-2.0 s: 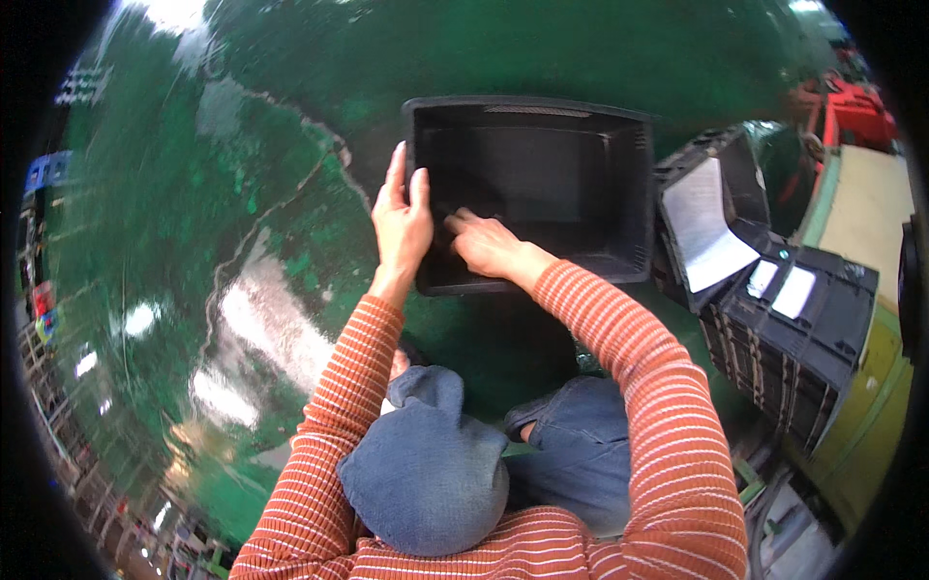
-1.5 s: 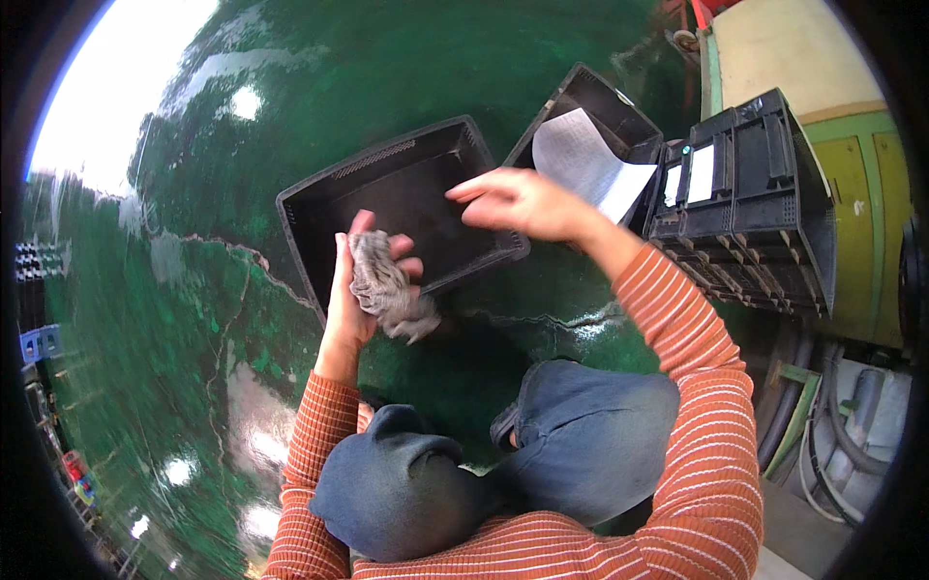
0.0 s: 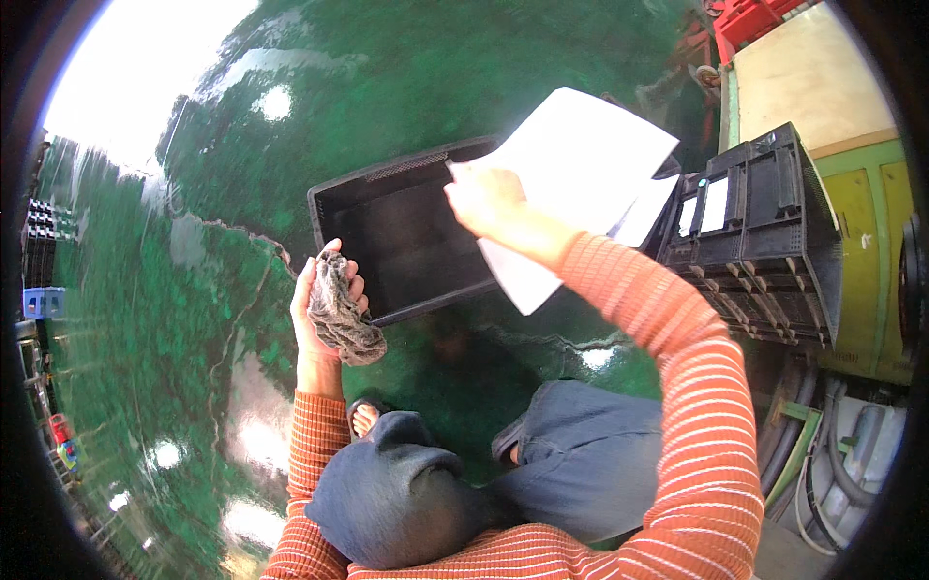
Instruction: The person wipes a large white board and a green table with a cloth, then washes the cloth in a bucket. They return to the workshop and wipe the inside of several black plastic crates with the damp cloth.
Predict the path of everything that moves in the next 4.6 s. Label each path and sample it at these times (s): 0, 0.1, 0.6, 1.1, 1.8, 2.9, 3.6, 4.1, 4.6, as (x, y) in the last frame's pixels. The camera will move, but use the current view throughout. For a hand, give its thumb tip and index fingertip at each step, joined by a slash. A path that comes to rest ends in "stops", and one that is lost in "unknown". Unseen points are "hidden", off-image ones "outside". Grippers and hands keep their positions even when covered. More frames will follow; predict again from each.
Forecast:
grey cloth rag: (341, 310) (336, 316) (315, 340) (298, 362) (270, 404) hidden (230, 440) (270, 421) (265, 398)
black plastic crate: (421, 229) (421, 229) (421, 229) (410, 236) (215, 202) (233, 192) stops
white paper sheet: (566, 181) (514, 198) (427, 246) (415, 241) (222, 209) (238, 200) stops
black plastic crate with white tape label: (793, 232) (793, 232) (793, 232) (793, 232) (793, 232) (877, 215) (446, 194) (457, 171) (425, 230)
right hand: (447, 186)/(460, 180) (413, 195)/(426, 195) (377, 245)/(400, 206) (516, 212)/(537, 195) (304, 221)/(312, 184) unknown

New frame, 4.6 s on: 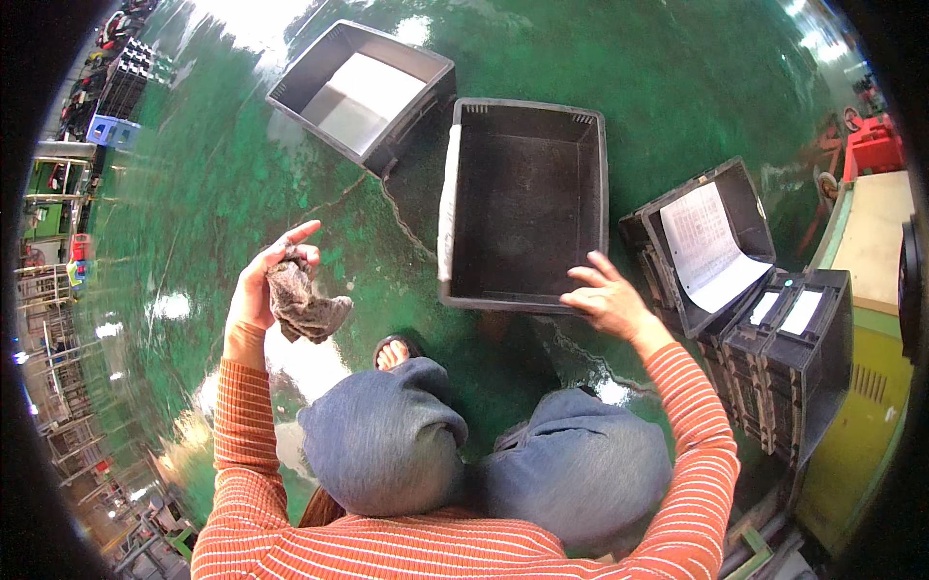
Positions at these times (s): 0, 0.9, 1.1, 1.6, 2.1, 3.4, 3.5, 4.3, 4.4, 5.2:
grey cloth rag: (302, 300) (489, 156) (527, 162) (598, 114) (485, 190) (565, 226) (566, 235) (530, 218) (486, 236) (475, 189)
black plastic crate with white tape label: (524, 206) (514, 243) (514, 243) (520, 220) (494, 212) (506, 216) (506, 215) (515, 216) stops
left hand: (280, 242)/(314, 226) (493, 13)/(529, 11) (433, 21)/(462, 28) (419, 182)/(418, 157) (400, 186)/(372, 168) (419, 185)/(396, 156) (419, 185)/(396, 156) (423, 183)/(398, 153) (426, 181)/(403, 153) (419, 172)/(408, 155)
right hand: (584, 313)/(568, 301) (531, 143)/(535, 120) (608, 99)/(602, 103) outside (541, 205)/(546, 169) (578, 211)/(578, 212) (581, 224)/(580, 224) (522, 230)/(519, 217) (472, 247)/(467, 237) (447, 206)/(451, 206)

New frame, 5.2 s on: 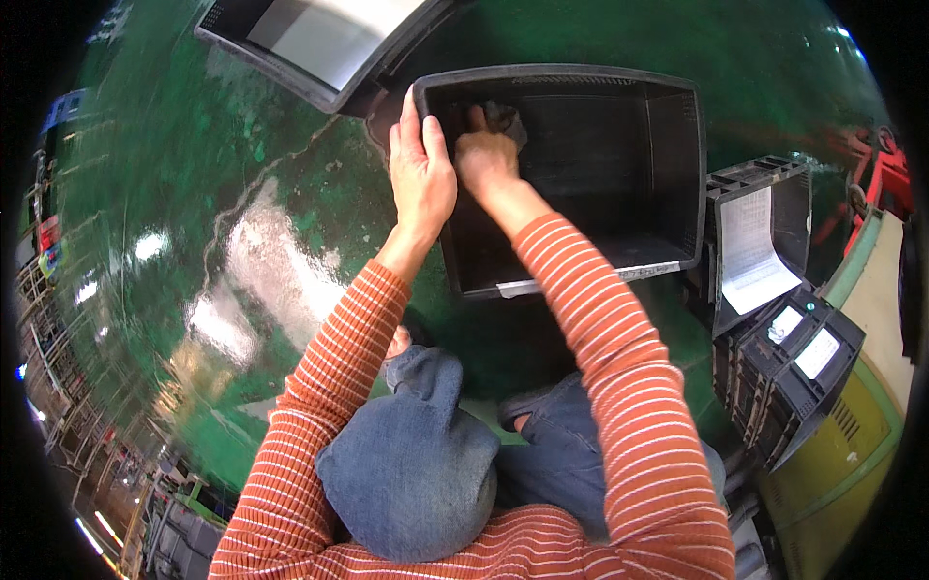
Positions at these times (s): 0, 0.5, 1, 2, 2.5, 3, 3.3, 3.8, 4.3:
grey cloth rag: (499, 125) (508, 211) (618, 115) (632, 174) (579, 195) (562, 175) (559, 173) (486, 222) (433, 242)
left hand: (434, 118)/(417, 89) (434, 115)/(412, 81) (434, 116)/(413, 83) (439, 112)/(420, 78) (445, 113)/(421, 78) (420, 134)/(420, 115) (426, 147)/(437, 131) (423, 140)/(436, 120) (432, 142)/(445, 127)
right hand: (465, 151)/(468, 147) (531, 236)/(517, 237) (630, 128)/(636, 117) (630, 198)/(642, 200) (536, 237)/(544, 231) (647, 172)/(631, 150) (604, 193)/(640, 150) (487, 253)/(496, 223) (434, 248)/(447, 225)

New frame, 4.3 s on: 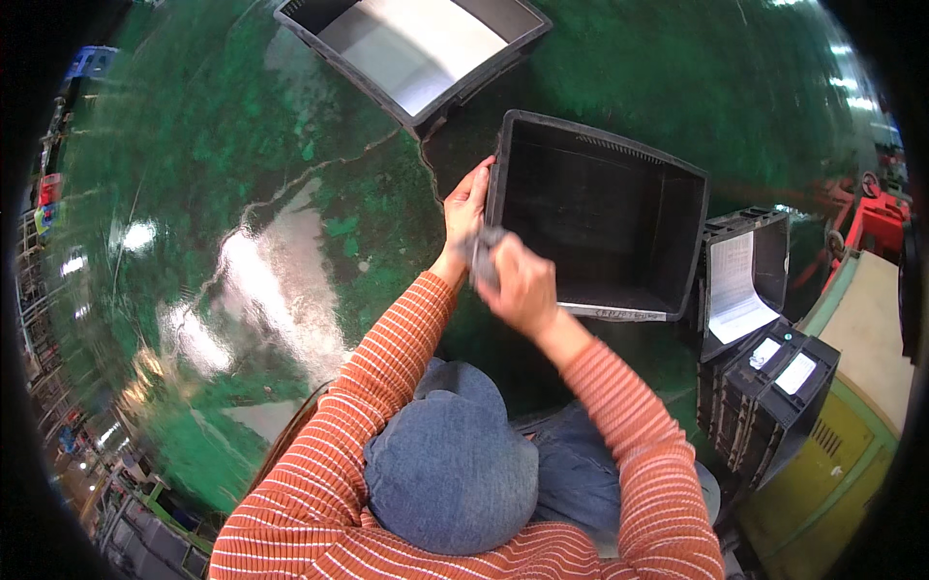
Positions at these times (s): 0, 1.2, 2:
grey cloth rag: (483, 254) (667, 305) (669, 338)
black plastic crate with white tape label: (595, 217) (603, 233) (644, 249)
left hand: (485, 170)/(494, 159) (510, 182)/(477, 145) (559, 197)/(540, 147)
right hand: (480, 261)/(498, 241) (662, 319)/(674, 302) (652, 342)/(668, 319)

